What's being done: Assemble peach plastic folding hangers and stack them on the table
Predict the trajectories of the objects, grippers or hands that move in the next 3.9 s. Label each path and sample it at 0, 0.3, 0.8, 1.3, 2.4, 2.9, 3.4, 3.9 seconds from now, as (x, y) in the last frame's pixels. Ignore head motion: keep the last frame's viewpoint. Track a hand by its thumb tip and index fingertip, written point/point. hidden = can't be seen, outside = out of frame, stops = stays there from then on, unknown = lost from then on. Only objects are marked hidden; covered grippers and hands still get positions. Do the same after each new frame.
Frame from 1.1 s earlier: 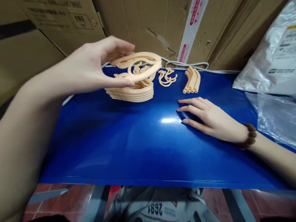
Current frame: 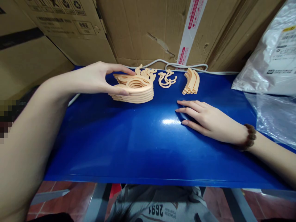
left hand: (132, 92)/(135, 76) (132, 92)/(135, 75) (121, 94)/(127, 71) (122, 93)/(127, 70) (122, 96)/(128, 68) (122, 95)/(125, 66) (146, 83)/(147, 54) (170, 125)/(175, 112)
right hand: (184, 122)/(176, 112) (183, 122)/(176, 112) (183, 122)/(177, 112) (183, 122)/(176, 113) (183, 123)/(176, 112) (183, 122)/(176, 112) (183, 122)/(178, 111) (184, 120)/(181, 107)

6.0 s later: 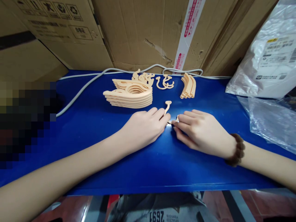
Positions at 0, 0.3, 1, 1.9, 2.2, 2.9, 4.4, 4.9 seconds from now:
peach plastic hanger hook: (166, 113) (168, 116) (170, 118) (170, 120) (170, 118) (178, 114) (184, 104) (183, 106)
curved peach hanger arm: hidden hidden (194, 87) (203, 94) (203, 109) (164, 143) (164, 143) (161, 134)
left hand: (164, 122)/(164, 119) (166, 124)/(164, 121) (164, 124)/(164, 122) (168, 128)/(164, 124) (164, 126)/(166, 123) (166, 116)/(164, 117) (173, 128)/(160, 123) (169, 129)/(161, 126)
right hand: (174, 129)/(178, 130) (175, 130)/(175, 131) (197, 94)/(192, 88) (200, 99)/(205, 103) (196, 108)/(206, 115) (190, 111)/(184, 107) (181, 115)/(180, 119) (181, 115)/(180, 120)

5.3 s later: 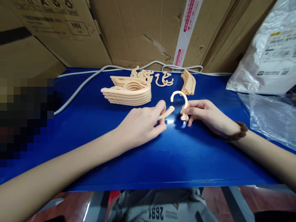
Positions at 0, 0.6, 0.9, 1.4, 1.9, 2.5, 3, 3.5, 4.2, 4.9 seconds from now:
peach plastic hanger hook: (183, 102) (186, 101) (189, 100) (186, 104) (184, 105) (186, 104) (188, 104) (189, 103) (187, 104) (185, 106)
curved peach hanger arm: (164, 115) (165, 121) (168, 119) (170, 122) (172, 123) (172, 123) (171, 124) stops
left hand: (161, 120)/(161, 116) (172, 122)/(158, 128) (171, 121)/(165, 120) (173, 124)/(163, 127) (176, 127)/(167, 126) (176, 127)/(164, 124) (174, 126)/(162, 125) stops
right hand: (181, 112)/(182, 116) (183, 109)/(185, 111) (183, 110)/(188, 107) (183, 112)/(178, 96) (182, 114)/(176, 93) (182, 115)/(178, 95) (182, 114)/(180, 93) (186, 111)/(180, 91) (184, 114)/(178, 91) (183, 114)/(178, 91)

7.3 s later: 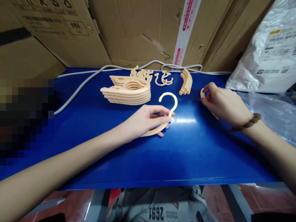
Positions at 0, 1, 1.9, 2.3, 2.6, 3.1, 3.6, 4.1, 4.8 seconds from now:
peach plastic hanger hook: (172, 104) (165, 97) (171, 103) (170, 100) (170, 99) (170, 98) (171, 101) (171, 101) (174, 107)
curved peach hanger arm: (206, 101) (181, 117) (181, 119) (181, 120) (180, 120) (178, 121) (178, 123) (178, 123) (182, 126)
left hand: (174, 120)/(175, 119) (170, 107)/(173, 106) (172, 114)/(176, 114) (172, 114)/(174, 115) (172, 114)/(174, 115) (171, 114)/(174, 111) (171, 116)/(175, 113) (171, 117)/(175, 112) (172, 126)/(171, 123)
right hand: (201, 98)/(203, 92) (180, 122)/(177, 120) (178, 124)/(179, 121) (178, 126)/(177, 123) (177, 126)/(176, 123) (179, 124)/(173, 124) (180, 126)/(171, 125) (179, 127)/(171, 126) (178, 129)/(176, 129)

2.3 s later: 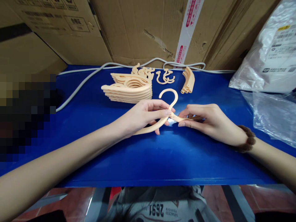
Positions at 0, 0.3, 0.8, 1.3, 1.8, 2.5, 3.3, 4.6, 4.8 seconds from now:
peach plastic hanger hook: (172, 99) (171, 97) (172, 97) (172, 100) (173, 99) (176, 106) (179, 108) (182, 102) (182, 100)
curved peach hanger arm: (152, 128) (151, 128) (152, 128) (151, 129) (152, 129) (159, 125) (160, 122) (172, 128) (174, 128)
curved peach hanger arm: (183, 119) (182, 120) (180, 120) (179, 122) (179, 122) (184, 125) (187, 110) (186, 97) (186, 94)
left hand: (174, 113)/(176, 114) (173, 113)/(175, 114) (173, 113)/(175, 110) (172, 115)/(177, 112) (173, 116)/(177, 111) (174, 125)/(173, 122) (169, 125)/(162, 123) (172, 132)/(169, 126) (172, 132)/(171, 125)
right hand: (180, 126)/(178, 122) (179, 126)/(177, 123) (181, 124)/(174, 124) (182, 126)/(172, 124) (181, 127)/(172, 125) (179, 128)/(177, 128) (189, 111)/(190, 110) (184, 111)/(188, 114) (186, 110)/(191, 113)

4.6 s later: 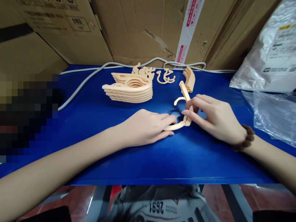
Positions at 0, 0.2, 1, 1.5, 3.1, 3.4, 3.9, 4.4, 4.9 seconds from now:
peach plastic hanger hook: (182, 101) (183, 100) (178, 105) (179, 105) (188, 106) (190, 103) (188, 106) (192, 101) (190, 103)
curved peach hanger arm: (172, 128) (175, 128) (175, 121) (176, 120) (178, 123) (182, 119) (179, 121) (182, 118) (181, 119)
curved peach hanger arm: (187, 97) (186, 94) (179, 99) (179, 100) (193, 101) (197, 96) (194, 100) (198, 94) (196, 95)
small peach hanger end clip: hidden hidden hidden hidden (141, 24) (181, 74) (168, 110) (168, 113) (165, 117)
left hand: (172, 132)/(170, 126) (173, 131)/(171, 124) (171, 121)/(165, 119) (169, 119)/(167, 119) outside (181, 76)/(175, 75) (166, 109)/(160, 119) (166, 113)/(162, 121) (170, 124)/(159, 122)
right hand: (184, 111)/(188, 113) (186, 110)/(191, 112) (188, 107)/(183, 105) (188, 107)/(186, 106) (183, 126)/(183, 128) (184, 122)/(182, 119) (182, 123)/(177, 120) (185, 122)/(176, 115) (183, 122)/(176, 116)

